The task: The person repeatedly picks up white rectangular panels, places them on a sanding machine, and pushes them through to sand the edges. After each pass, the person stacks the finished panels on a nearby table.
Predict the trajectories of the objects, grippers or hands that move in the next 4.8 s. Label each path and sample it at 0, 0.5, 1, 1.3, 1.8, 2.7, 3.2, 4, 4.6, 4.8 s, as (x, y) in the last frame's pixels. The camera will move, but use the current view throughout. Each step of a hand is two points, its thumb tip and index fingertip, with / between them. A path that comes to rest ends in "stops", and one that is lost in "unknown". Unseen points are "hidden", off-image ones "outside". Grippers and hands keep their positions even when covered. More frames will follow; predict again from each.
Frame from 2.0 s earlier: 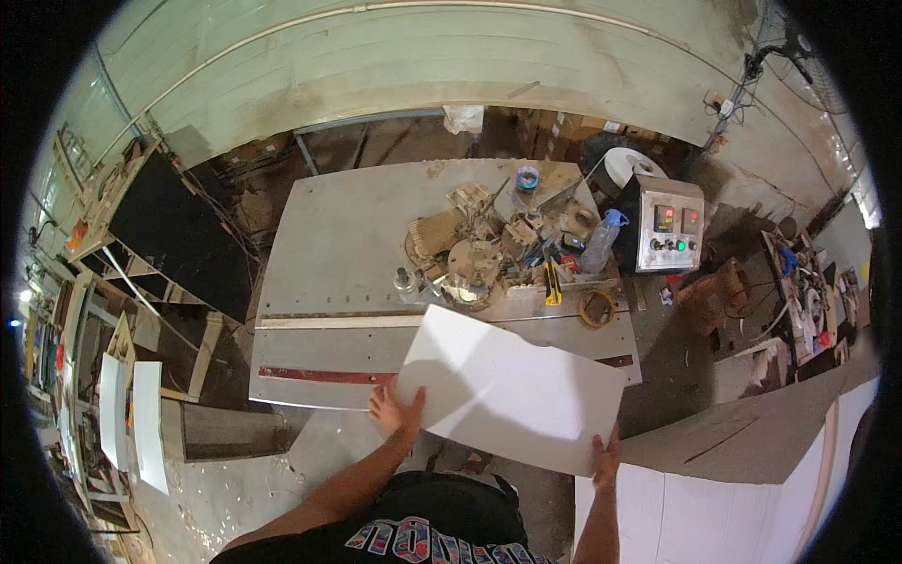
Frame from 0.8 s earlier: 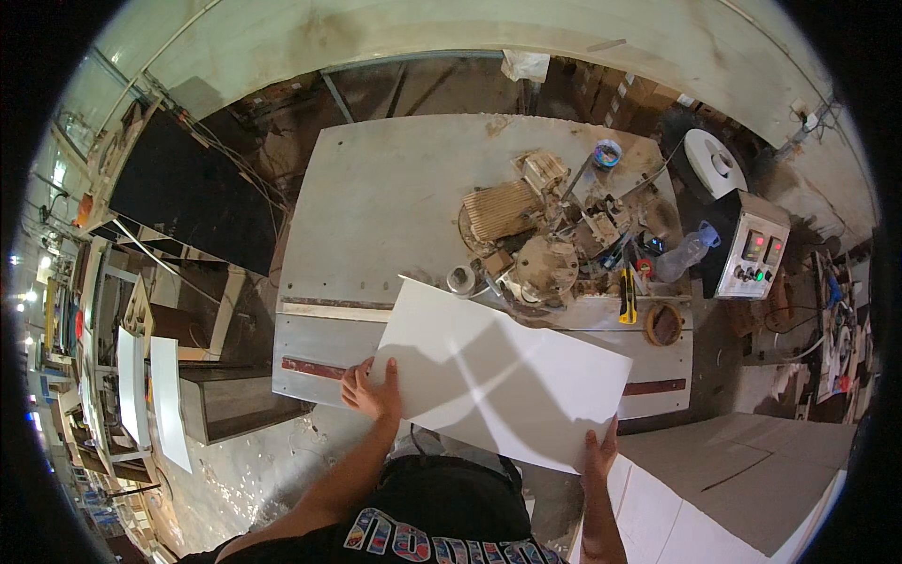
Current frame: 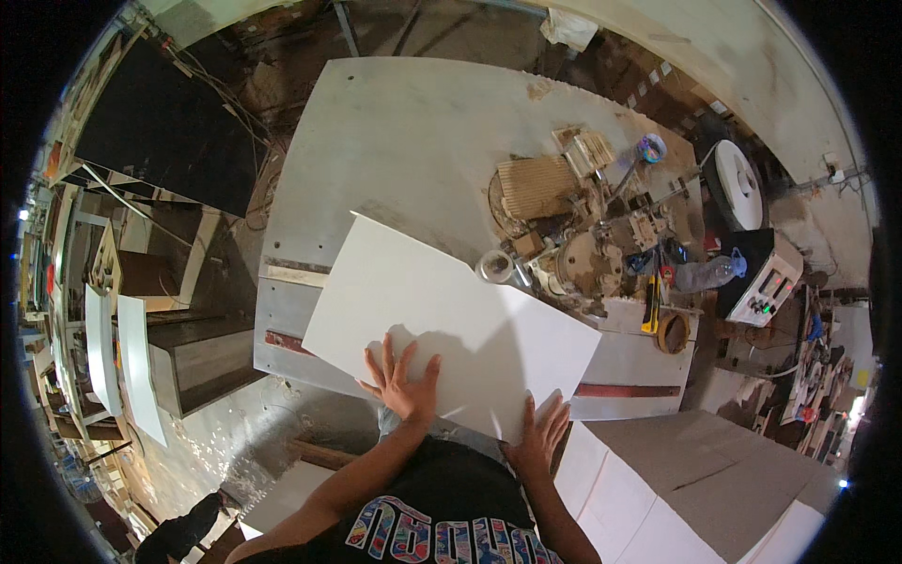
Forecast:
white notched rectangular panel: (448, 327) (411, 316) (377, 308) (363, 309) (335, 298) (443, 316) (461, 383) (453, 367) (423, 359) (418, 350)
left hand: (436, 362)/(415, 349) (391, 349)/(377, 338) (352, 336)/(328, 321) (275, 300)/(238, 290) (253, 298)/(238, 306) (307, 314)/(294, 286) (279, 316)/(268, 275) (277, 300)/(270, 279) (281, 295)/(276, 277) (284, 291)/(275, 279)
right hand: (500, 441)/(532, 397) (480, 437)/(495, 389) (445, 421)/(460, 372) (426, 416)/(438, 365) (414, 377)/(435, 318) (625, 340)/(616, 317) (619, 423)/(649, 412) (514, 389)/(515, 352) (468, 383)/(473, 349) (448, 362)/(466, 325)

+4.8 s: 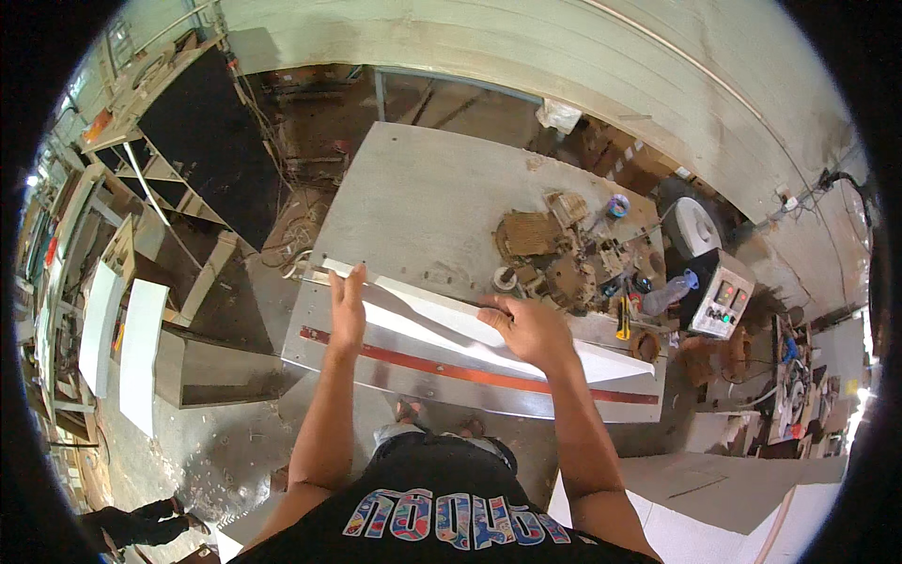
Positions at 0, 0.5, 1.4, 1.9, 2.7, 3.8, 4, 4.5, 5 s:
white notched rectangular panel: (454, 323) (477, 329) (521, 340) (543, 357) (502, 349) (470, 551) outside outside outside
left hand: (355, 269)/(332, 273) (349, 274)/(335, 272) (332, 279)/(333, 270) (323, 265)/(333, 259) (362, 315)/(337, 286) (550, 422)/(563, 388) (518, 537)/(512, 530) outside outside
right hand: (482, 317)/(491, 301) (445, 309)/(475, 260) (432, 315)/(478, 256) (541, 339)/(565, 296) (594, 370)/(582, 358) outside outside outside outside

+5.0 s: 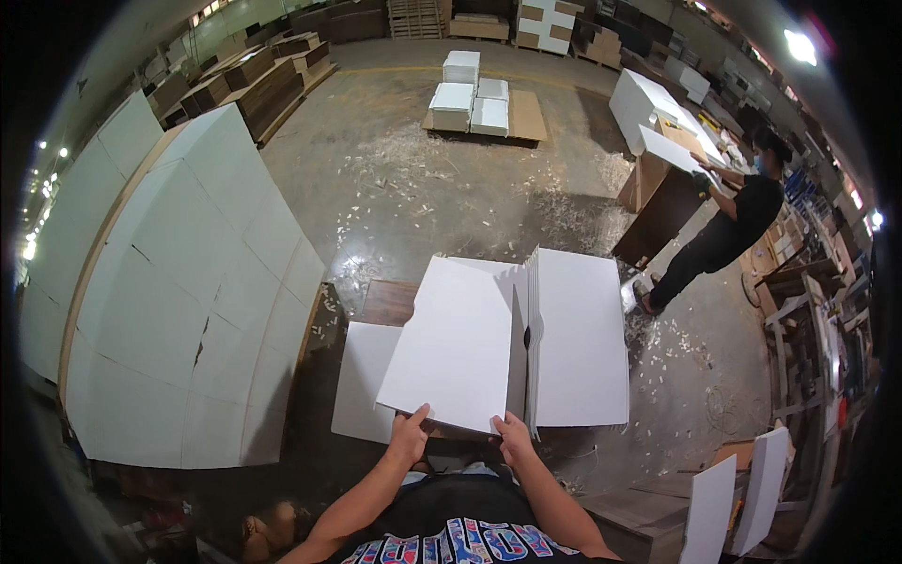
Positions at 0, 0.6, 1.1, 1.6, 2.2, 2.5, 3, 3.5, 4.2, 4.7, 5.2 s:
white notched rectangular panel: (365, 381) (365, 381) (365, 381) (365, 381) (365, 381) (365, 381) (370, 381) (379, 387) (327, 375) (305, 458) (325, 555)
left hand: (425, 407)/(425, 403) (446, 439)/(439, 439) (421, 422)/(415, 401) (426, 421)/(420, 397) (430, 420)/(422, 398) (394, 410)/(389, 407) (350, 426)/(336, 426) (365, 440)/(366, 448) (338, 404)/(342, 405) (305, 526)/(304, 507) outside
right hand: (493, 416)/(489, 412) (508, 432)/(510, 435) (497, 428)/(500, 434) (504, 420)/(508, 431) (504, 424)/(505, 428) (487, 454)/(488, 449) (464, 477)/(465, 475) (461, 476)/(462, 474) (352, 388)/(344, 399) (399, 421)/(392, 425) (302, 449)/(309, 456)

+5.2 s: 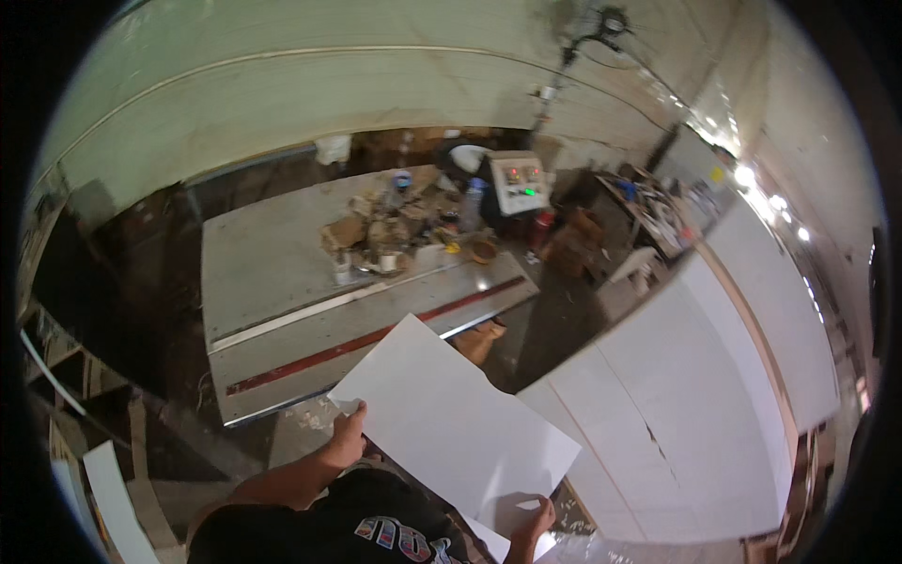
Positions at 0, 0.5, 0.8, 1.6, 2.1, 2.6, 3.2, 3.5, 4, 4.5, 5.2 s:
white notched rectangular panel: (454, 426) (362, 360) (356, 346) (358, 337) (364, 333) (364, 348) (447, 338) (446, 332) (424, 330) (400, 338) (352, 350)
left hand: (362, 404)/(367, 407) (321, 397)/(319, 405) (284, 367)/(268, 353) (270, 354)/(255, 341) (270, 357)/(254, 347) (282, 375)/(259, 365) (389, 358)/(358, 350) (391, 353)/(360, 349) (370, 353)/(338, 354) (338, 355)/(306, 361) (365, 356)/(333, 353)
right hand: (543, 500)/(533, 499) (457, 381)/(453, 386) (436, 354)/(445, 355) (424, 349)/(437, 358) (421, 349)/(437, 359) (440, 365)/(445, 370) (527, 344)/(533, 330) (527, 335)/(531, 319) (508, 324)/(511, 309) (484, 327)/(492, 313) (444, 346)/(458, 328)

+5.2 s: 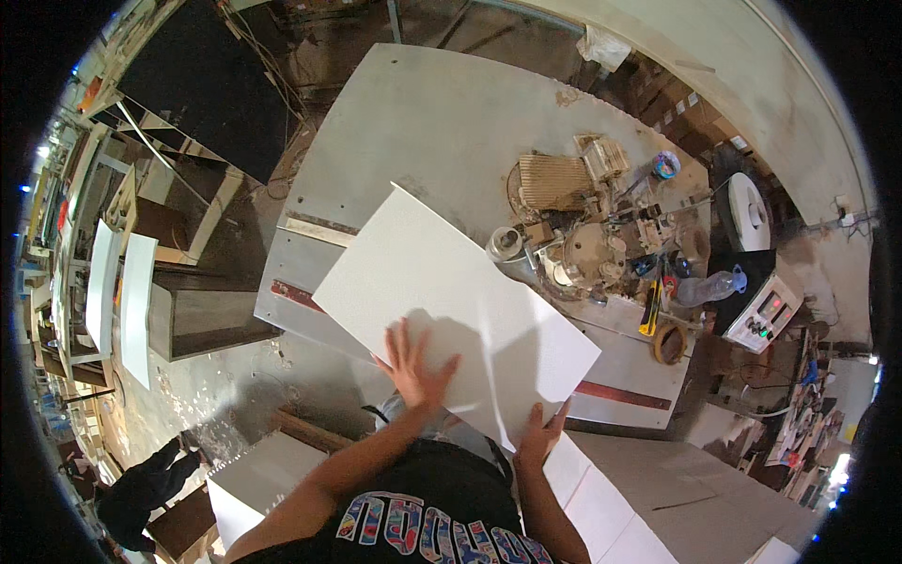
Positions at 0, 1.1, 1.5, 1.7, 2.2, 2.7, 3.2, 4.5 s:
white notched rectangular panel: (454, 313) (396, 275) (373, 264) (363, 264) (346, 244) (376, 251) (486, 290) (475, 344)
left hand: (450, 354)/(419, 325) (388, 309)/(363, 287) (305, 253)/(260, 232) (288, 245)/(251, 227) (265, 245)/(244, 251) (250, 246)/(253, 237) (354, 250)/(336, 222) (298, 263)/(299, 246)
right hand: (536, 408)/(568, 397) (449, 407)/(481, 362) (419, 388)/(457, 343) (407, 383)/(444, 333) (420, 292)/(466, 262) (550, 277)/(535, 259) (629, 347)/(624, 330) (380, 288)/(417, 213)

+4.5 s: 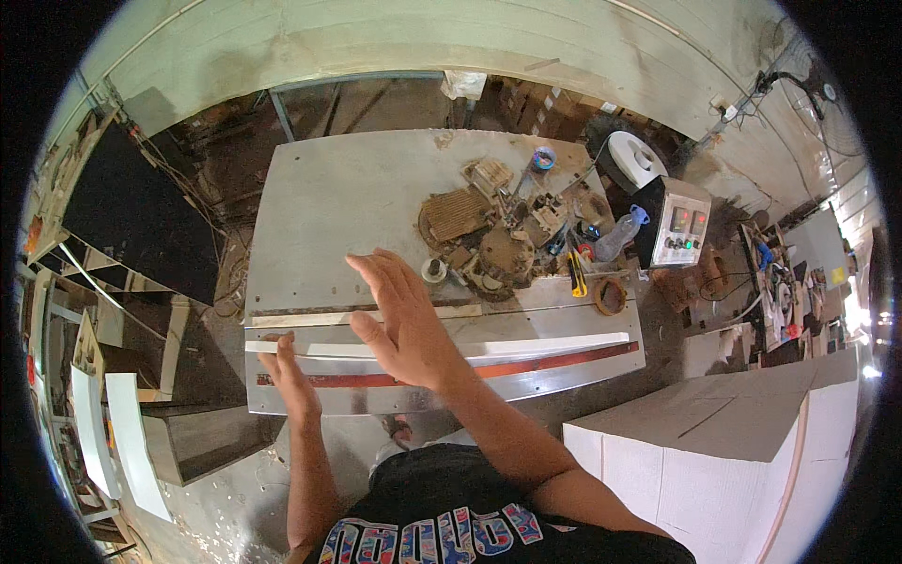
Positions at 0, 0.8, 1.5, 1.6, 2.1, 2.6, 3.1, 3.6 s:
white notched rectangular panel: (437, 348) (426, 346) (428, 351) (430, 352) (433, 349) (442, 349) (467, 357) (521, 370)
left hand: (278, 341)/(272, 331) (284, 326)/(265, 315) (281, 336)/(270, 323) (279, 336)/(271, 325) (279, 337)/(275, 326) (272, 332)/(279, 325) (247, 350)/(268, 336) (301, 288)/(306, 278)
right hand: (351, 316)/(360, 259) (365, 319)/(374, 261) (355, 307)/(375, 261) (357, 314)/(379, 263) (368, 328)/(390, 278) (445, 308)/(458, 266) (647, 311)/(627, 296) (576, 347)/(569, 339)

